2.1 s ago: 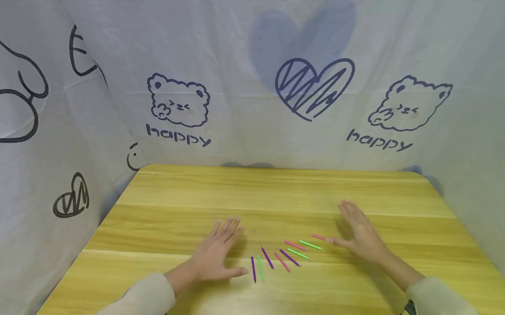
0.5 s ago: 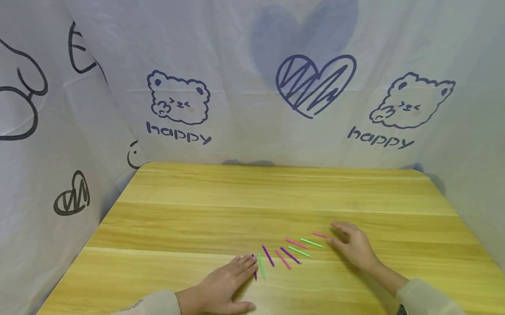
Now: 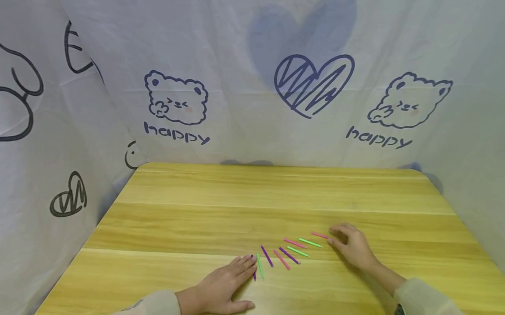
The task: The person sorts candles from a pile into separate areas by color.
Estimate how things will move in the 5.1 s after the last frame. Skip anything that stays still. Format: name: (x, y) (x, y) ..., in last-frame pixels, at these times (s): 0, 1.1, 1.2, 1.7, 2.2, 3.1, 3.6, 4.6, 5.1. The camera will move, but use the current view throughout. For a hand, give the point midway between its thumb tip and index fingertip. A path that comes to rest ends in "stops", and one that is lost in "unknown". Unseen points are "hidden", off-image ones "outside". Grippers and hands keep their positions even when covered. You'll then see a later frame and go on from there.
pink candle: (321, 235) (320, 235) (320, 236) (320, 237) (321, 234) (303, 218) (297, 210) stops
right hand: (323, 231) (321, 234) (321, 234) (320, 235) (321, 231) (304, 215) (299, 208) stops

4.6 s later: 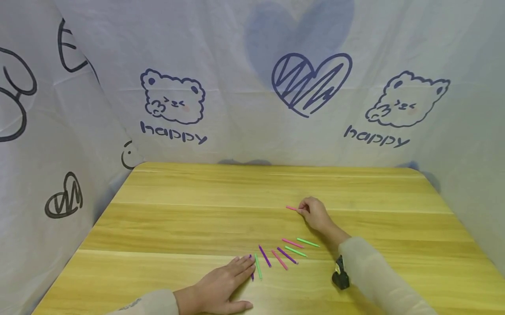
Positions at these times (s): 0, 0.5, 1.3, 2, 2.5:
right hand: (295, 207) (295, 206) (299, 207) (301, 225) (297, 238)

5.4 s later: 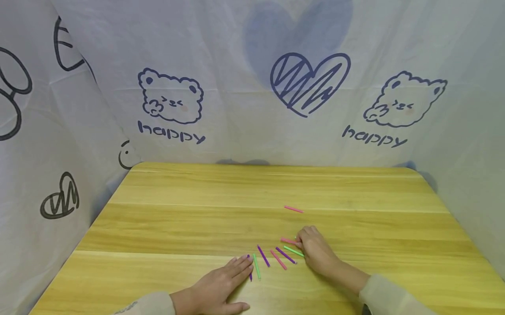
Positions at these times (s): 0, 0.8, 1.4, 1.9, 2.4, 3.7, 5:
pink candle: (291, 242) (297, 224) (295, 211) stops
right hand: (292, 239) (299, 222) (297, 211) (294, 210) (294, 211) (298, 209) (292, 233)

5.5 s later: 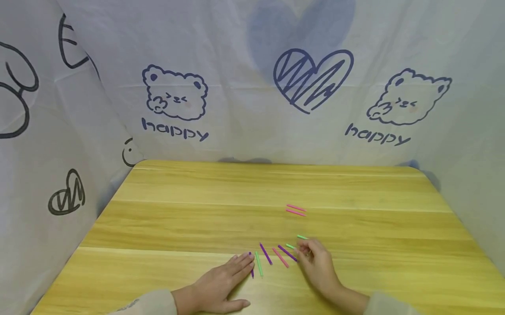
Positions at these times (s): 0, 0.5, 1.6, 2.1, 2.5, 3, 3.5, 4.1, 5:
pink candle: (281, 257) (281, 257) (278, 258) (279, 258) (282, 254) (279, 259) (281, 255) (288, 234) (295, 214)
right hand: (291, 244) (285, 256) (280, 258) (282, 256) (283, 252) (283, 255) (283, 251) (291, 232) (296, 213)

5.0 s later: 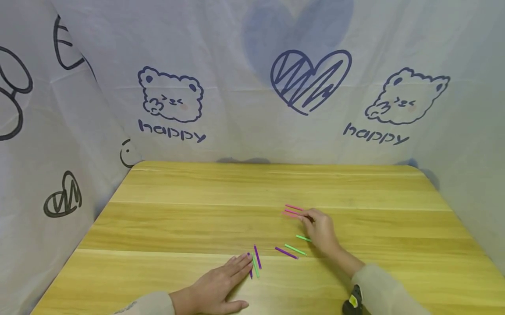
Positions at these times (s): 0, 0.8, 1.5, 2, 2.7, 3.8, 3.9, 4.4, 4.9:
right hand: (295, 214) (295, 212) (294, 215) (294, 214) (298, 216) (306, 237) stops

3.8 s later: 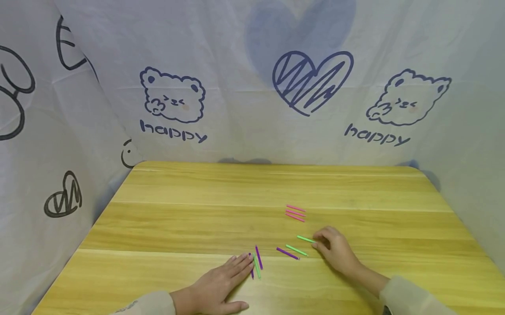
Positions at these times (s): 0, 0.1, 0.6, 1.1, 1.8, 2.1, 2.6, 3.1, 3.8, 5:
green candle: (308, 240) (308, 240) (307, 239) (307, 241) (307, 241) (304, 239) (294, 229) (281, 218) (265, 205) (252, 209)
right hand: (308, 238) (308, 239) (309, 239) (309, 240) (309, 238) (307, 237) (298, 226) (286, 216) (269, 204) (255, 206)

